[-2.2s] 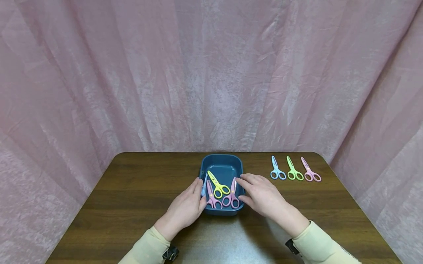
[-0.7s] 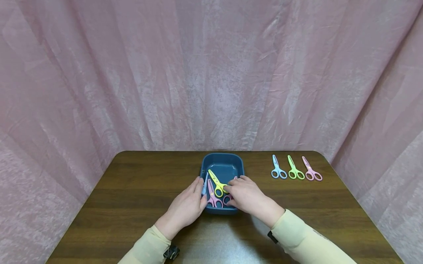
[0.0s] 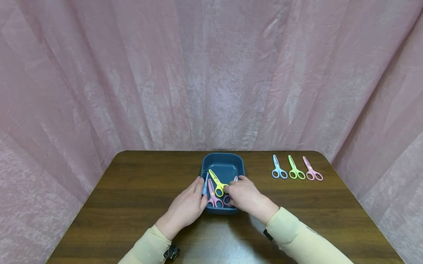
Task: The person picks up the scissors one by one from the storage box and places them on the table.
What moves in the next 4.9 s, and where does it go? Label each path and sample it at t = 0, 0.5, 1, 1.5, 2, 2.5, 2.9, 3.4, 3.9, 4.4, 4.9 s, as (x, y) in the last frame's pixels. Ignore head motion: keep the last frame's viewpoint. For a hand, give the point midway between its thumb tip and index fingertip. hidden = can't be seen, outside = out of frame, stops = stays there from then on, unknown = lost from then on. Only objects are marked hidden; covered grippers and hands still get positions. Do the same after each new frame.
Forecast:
pink scissors: (231, 194) (231, 194) (232, 194) (232, 191) (232, 190) (232, 190) (232, 190) (230, 188) (230, 188) (230, 188) (227, 185)

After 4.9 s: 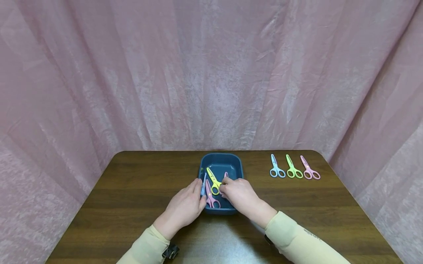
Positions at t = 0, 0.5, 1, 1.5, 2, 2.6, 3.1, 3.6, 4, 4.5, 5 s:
pink scissors: (225, 185) (223, 183) (223, 184) (232, 180) (248, 180) (260, 185) (260, 190) (260, 194) (260, 197) stops
right hand: (218, 194) (217, 190) (220, 189) (229, 185) (246, 185) (258, 190) (258, 193) (256, 200) (255, 208) (255, 213) (255, 213)

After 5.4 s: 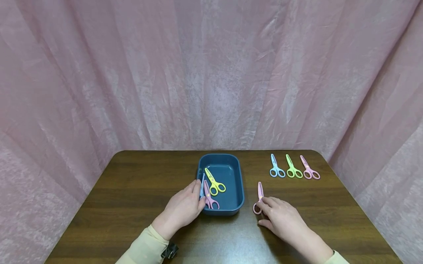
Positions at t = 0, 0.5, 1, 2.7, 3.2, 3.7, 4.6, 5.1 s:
pink scissors: (260, 199) (261, 198) (261, 198) (260, 181) (258, 173) (257, 168) (259, 165) (260, 165)
right hand: (255, 214) (253, 221) (252, 219) (252, 197) (249, 189) (249, 184) (250, 180) (250, 181)

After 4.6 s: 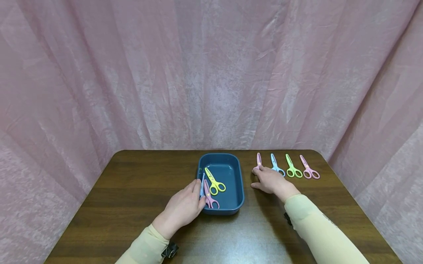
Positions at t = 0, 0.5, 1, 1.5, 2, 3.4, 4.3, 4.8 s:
right hand: (250, 179) (250, 180) (251, 174) (237, 184) (236, 190) (212, 195) stops

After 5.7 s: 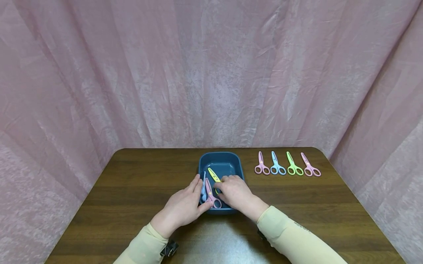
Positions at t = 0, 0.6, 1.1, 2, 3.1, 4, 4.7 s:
yellow scissors: (217, 181) (217, 180) (221, 178) (236, 180) (264, 188) (271, 197) (271, 201)
right hand: (214, 191) (213, 190) (217, 188) (232, 192) (260, 199) (266, 207) (266, 211)

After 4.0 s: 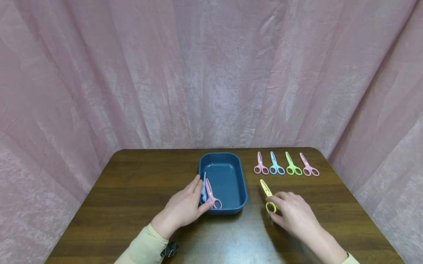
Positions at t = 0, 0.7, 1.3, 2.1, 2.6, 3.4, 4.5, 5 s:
yellow scissors: (270, 197) (270, 201) (270, 202) (269, 202) (270, 203) (270, 203) (279, 199) (289, 197)
right hand: (265, 206) (266, 211) (265, 212) (264, 214) (265, 222) (263, 224) (270, 218) (278, 215)

